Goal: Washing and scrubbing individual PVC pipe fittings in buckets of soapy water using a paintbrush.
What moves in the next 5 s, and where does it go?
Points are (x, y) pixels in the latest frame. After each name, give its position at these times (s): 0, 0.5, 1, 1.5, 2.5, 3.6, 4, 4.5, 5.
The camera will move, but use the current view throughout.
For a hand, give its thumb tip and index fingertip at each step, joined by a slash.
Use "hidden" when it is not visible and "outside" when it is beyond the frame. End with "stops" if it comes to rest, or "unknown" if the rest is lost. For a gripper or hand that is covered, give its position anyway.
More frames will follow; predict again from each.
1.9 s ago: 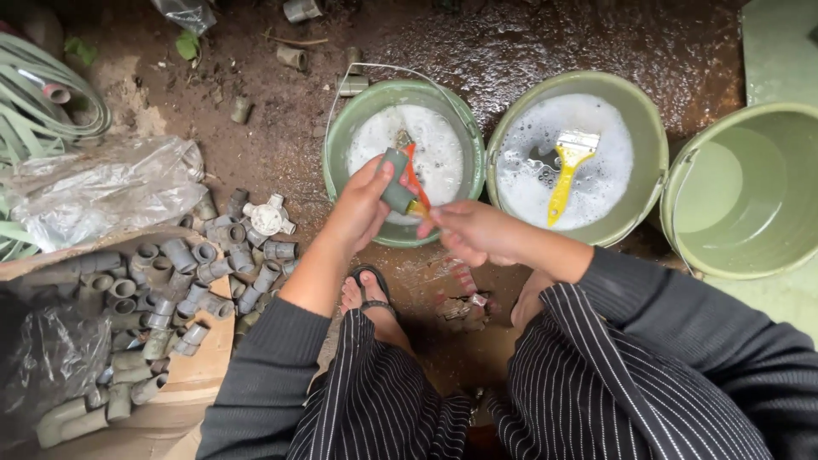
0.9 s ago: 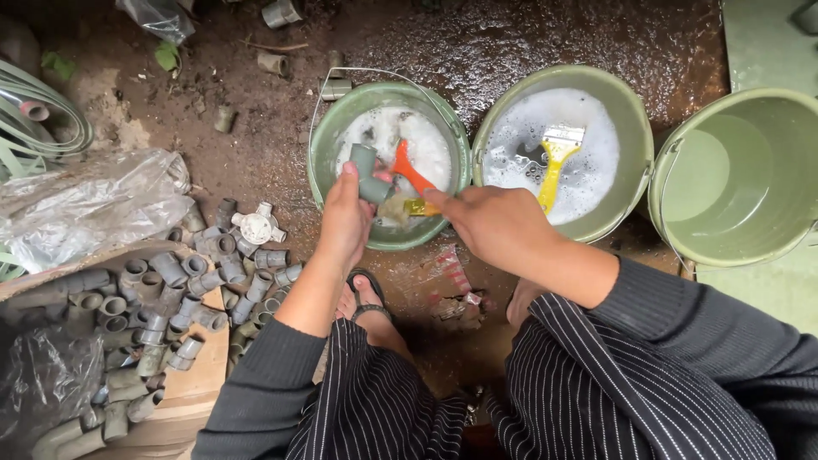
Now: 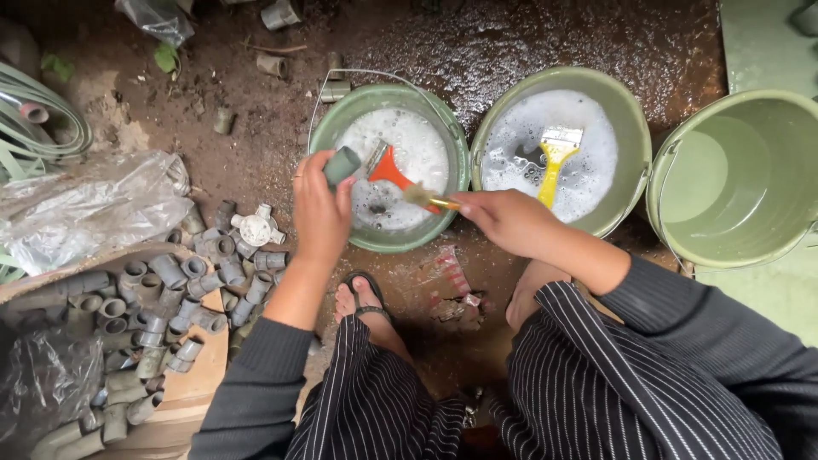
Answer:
wide orange-handled paintbrush: (389, 170) (389, 170) (389, 173) (435, 128) (431, 173) (445, 170) (439, 179) (442, 195) (437, 220)
narrow wooden paintbrush with red tip: (447, 203) (431, 118) hidden hidden hidden hidden hidden hidden hidden
left hand: (353, 173)/(335, 151) (390, 200)/(386, 199) (386, 206)/(383, 201) (374, 180)/(368, 174) (361, 170)/(381, 156) (363, 176)/(374, 166) (354, 176)/(389, 172) (360, 169)/(383, 166) (356, 171)/(387, 166)
right hand: (465, 203)/(446, 193) (460, 159)/(437, 122) (411, 192)/(388, 177) (430, 138)/(447, 126) (401, 178)/(390, 150) (413, 183)/(405, 155) (404, 188)/(398, 161) (410, 189)/(404, 159) (408, 217)/(402, 195)

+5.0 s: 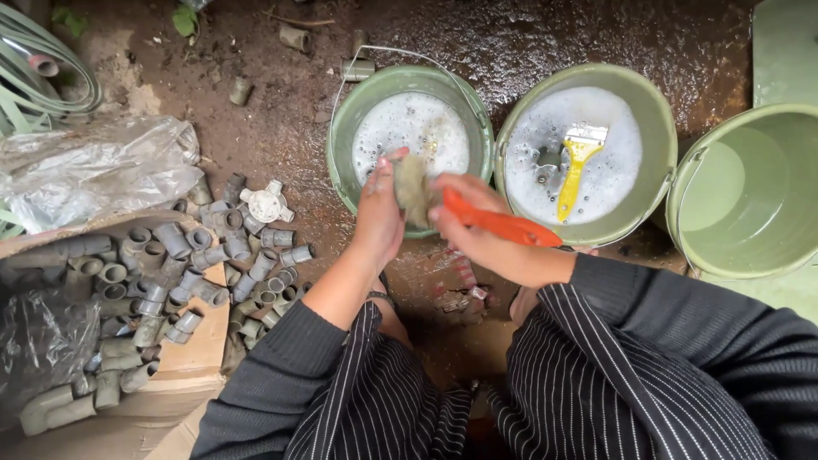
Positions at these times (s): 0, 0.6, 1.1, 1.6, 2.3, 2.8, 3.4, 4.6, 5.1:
wide orange-handled paintbrush: (470, 212) (499, 158) (480, 205) (468, 220) (462, 211) (444, 151) (437, 137) stops
narrow wooden paintbrush with red tip: hidden hidden hidden (418, 177) (418, 177) (418, 177) (464, 129) (459, 164) (438, 202)
gray straight PVC coupling: (399, 185) (425, 196) (407, 190) (398, 220) (403, 183) (325, 149) (381, 170) (398, 172) (412, 164)
left hand: (386, 158)/(414, 156) (413, 166)/(424, 161) (389, 167)/(416, 165) (397, 180)/(413, 202) (391, 161)/(426, 165) (320, 144)/(345, 132) (388, 185)/(382, 147) (411, 191)/(398, 155) (416, 182)/(411, 145)
right hand: (435, 209)/(431, 185) (462, 165)/(457, 138) (441, 190)/(441, 168) (445, 228)/(422, 219) (437, 200)/(434, 191) (424, 169)/(410, 120) (455, 137)/(445, 136) (462, 182)/(450, 174) (441, 210)/(431, 200)

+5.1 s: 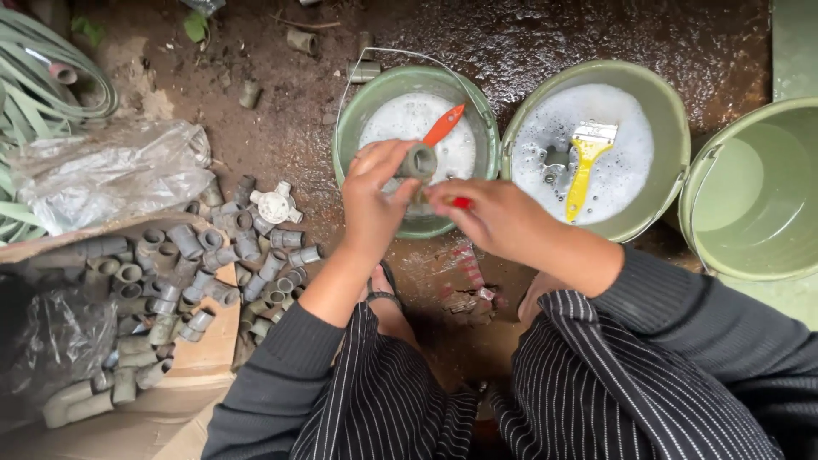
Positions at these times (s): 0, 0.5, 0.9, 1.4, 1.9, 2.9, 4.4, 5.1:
narrow wooden paintbrush with red tip: (441, 199) (473, 160) (481, 160) (470, 154) (480, 146) (479, 174) (511, 191) (505, 190)
gray straight PVC coupling: (417, 161) (400, 161) (406, 171) (408, 175) (418, 189) (417, 229) (409, 207) (406, 214)
left hand: (421, 179)/(416, 142) (409, 176)/(400, 140) (420, 187)/(409, 152) (426, 197)/(417, 158) (418, 215)/(417, 171) (412, 206)/(446, 237) (412, 180)/(428, 220) (418, 187)/(431, 222)
right hand: (445, 207)/(436, 197) (469, 170)/(463, 165) (472, 173)/(465, 167) (456, 168)/(452, 162) (490, 136)/(479, 135) (480, 170)/(471, 174) (438, 211)/(448, 205) (422, 210)/(431, 210)

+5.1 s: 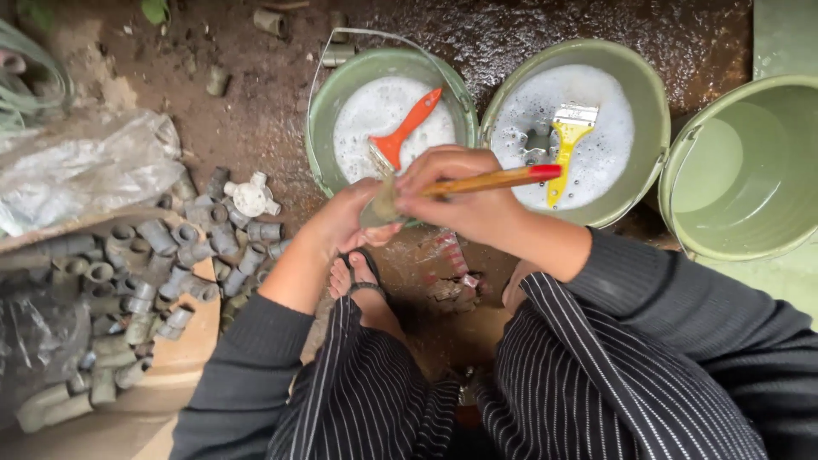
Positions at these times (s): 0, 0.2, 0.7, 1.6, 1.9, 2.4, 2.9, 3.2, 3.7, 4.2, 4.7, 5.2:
narrow wooden paintbrush with red tip: (476, 183) (487, 184) (475, 193) (486, 128) (473, 195) (464, 190) (468, 157) (459, 158) (431, 158) (428, 190) (441, 172) (509, 106)
gray straight PVC coupling: (381, 207) (382, 201) (389, 214) (403, 159) (396, 162) (393, 166) (393, 163) (345, 153) (355, 157) (365, 167) (386, 176) (370, 163)
left hand: (393, 178)/(407, 215) (390, 185)/(401, 207) (399, 187)/(406, 214) (420, 175)/(403, 140) (390, 154)/(401, 146) (389, 155)/(403, 164) (388, 156)/(393, 164) (327, 133)/(362, 155) (336, 139)/(369, 142) (357, 146)/(384, 179) (377, 154)/(388, 184) (371, 178)/(362, 152)
right hand: (394, 204)/(403, 204) (411, 191)/(418, 194) (425, 195)/(425, 195) (485, 111)/(458, 109) (439, 198)/(425, 183) (426, 185)/(407, 178) (430, 169)/(415, 170) (441, 171)/(426, 160) (417, 146)/(402, 146) (430, 209)/(411, 204) (425, 179)/(412, 168) (510, 91)/(490, 99)

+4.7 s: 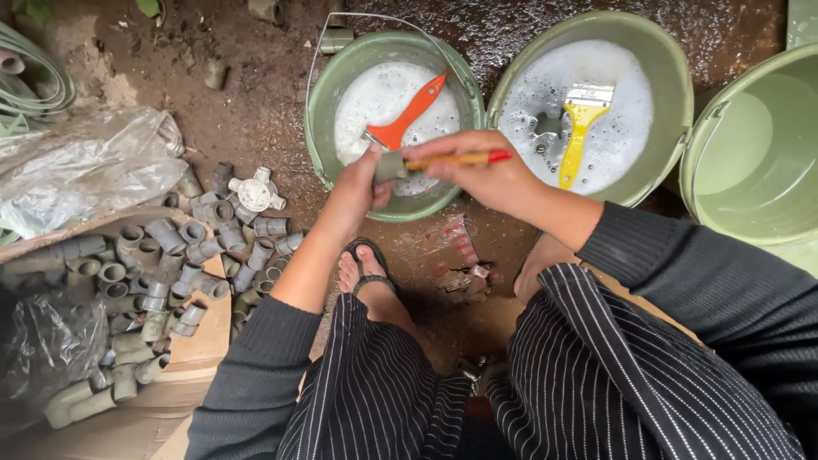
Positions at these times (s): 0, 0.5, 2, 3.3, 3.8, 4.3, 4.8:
wide orange-handled paintbrush: (400, 124) (400, 124) (400, 124) (472, 71) (479, 75) (436, 166) (450, 176)
narrow wooden paintbrush with red tip: (447, 160) (518, 86) (528, 107) hidden (397, 182) stops
gray straight PVC coupling: (390, 166) (372, 153) (419, 162) hidden hidden hidden hidden
gray PVC elbow fitting: hidden hidden hidden hidden hidden (380, 133) (397, 137)
left hand: (379, 143)/(392, 174) (374, 169)/(363, 142) (443, 164)/(408, 158) (382, 167)/(393, 160) (366, 161)/(371, 157) (372, 158)/(376, 144) (379, 160)/(393, 137)
right hand: (429, 169)/(414, 158) (518, 71)/(497, 80) (505, 115)/(504, 110) (470, 58)/(464, 66) (453, 96)/(456, 66) (415, 176)/(418, 156) (444, 117)/(451, 105)

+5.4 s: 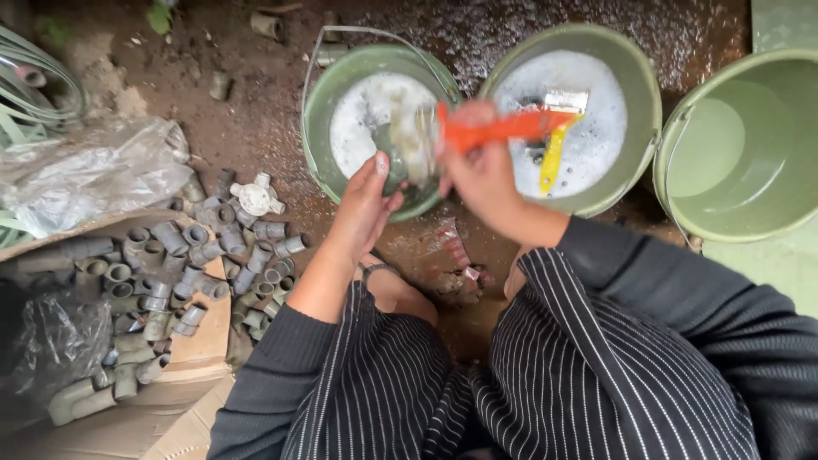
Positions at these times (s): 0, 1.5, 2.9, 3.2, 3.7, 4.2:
wide orange-handled paintbrush: (470, 132) (435, 194) (429, 215) (444, 166) (429, 190) (438, 176)
gray PVC elbow fitting: (390, 156) (369, 155) (387, 166) (381, 177) (352, 162) (343, 154)
left hand: (382, 155)/(403, 155) (344, 145)/(380, 156) (357, 151)/(395, 169) (347, 159)/(384, 171) (320, 144)/(369, 146) (317, 138)/(366, 149)
right hand: (436, 187)/(444, 168) (422, 182)/(395, 174) (414, 196)/(397, 179) (411, 169)/(394, 147) (411, 182)/(407, 178) (426, 169)/(403, 150)

